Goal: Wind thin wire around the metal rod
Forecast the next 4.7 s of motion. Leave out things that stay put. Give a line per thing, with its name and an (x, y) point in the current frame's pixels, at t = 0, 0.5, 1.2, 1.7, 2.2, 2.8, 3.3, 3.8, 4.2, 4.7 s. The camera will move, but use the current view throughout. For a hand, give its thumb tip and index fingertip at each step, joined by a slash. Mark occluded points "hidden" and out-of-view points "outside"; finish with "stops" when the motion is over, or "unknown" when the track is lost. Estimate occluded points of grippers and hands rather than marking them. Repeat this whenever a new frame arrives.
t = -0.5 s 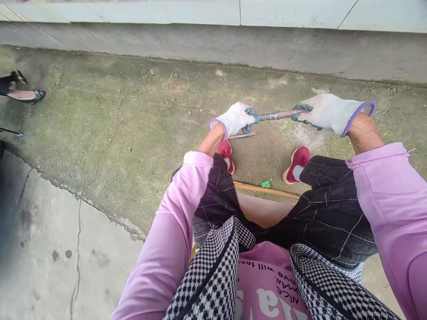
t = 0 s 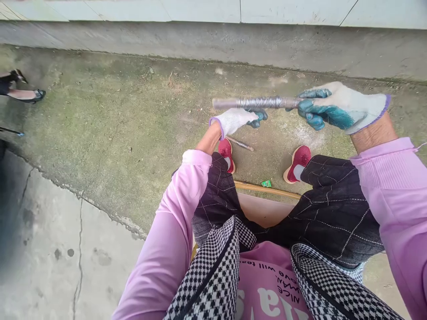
rod wrapped with silver wire: (262, 103) (274, 111) (273, 141) (262, 104) (275, 90) (259, 103) (259, 99) (267, 84) (267, 124) (284, 68)
left hand: (266, 117)/(263, 118) (260, 125)/(259, 126) (258, 121)/(255, 120) unknown
right hand: (293, 111)/(298, 111) (295, 116)/(302, 116) (287, 139)/(298, 135) (298, 114)/(300, 115) (293, 101)/(301, 102) (288, 109)/(290, 117) (278, 119)/(284, 116) (279, 104)/(289, 105) (291, 132)/(291, 129) (295, 88)/(302, 94)

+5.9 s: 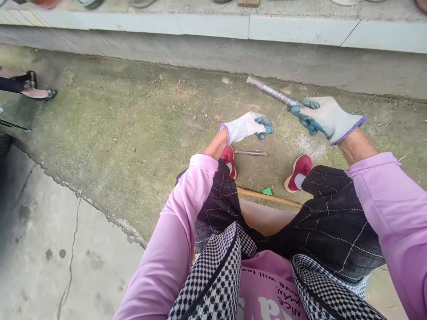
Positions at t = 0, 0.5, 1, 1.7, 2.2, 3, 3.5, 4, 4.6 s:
rod wrapped with silver wire: (276, 94) (263, 126) (280, 116) (282, 95) (265, 122) (288, 81) (282, 119) (269, 141) (278, 100)
right hand: (286, 112)/(298, 115) (280, 141)/(282, 143) (290, 129)/(300, 126) (292, 117)/(292, 116) (284, 139)/(283, 137) (291, 112)/(296, 112) (293, 131)/(303, 127) (288, 153)/(289, 147) (290, 121)/(294, 120)

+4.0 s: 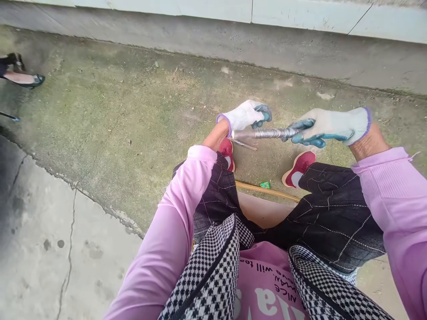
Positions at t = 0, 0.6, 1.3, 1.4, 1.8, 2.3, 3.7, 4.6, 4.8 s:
rod wrapped with silver wire: (270, 134) (280, 91) (281, 120) (283, 110) (279, 99) (276, 96) (277, 135) (278, 130) (286, 106)
left hand: (264, 122)/(269, 122) (276, 122)/(273, 123) (265, 121)/(264, 123) (267, 116)/(267, 118) (267, 107)/(277, 98) (273, 100)/(273, 99) (268, 123)/(268, 122) (276, 117)/(268, 125) (279, 119)/(275, 123)
right hand: (289, 146)/(290, 140) (292, 114)/(296, 112) (295, 130)/(299, 131) (294, 124)/(299, 124) (284, 120)/(285, 122) (285, 116)/(287, 111) (293, 141)/(297, 141) (295, 138)/(299, 137) (298, 120)/(303, 119)

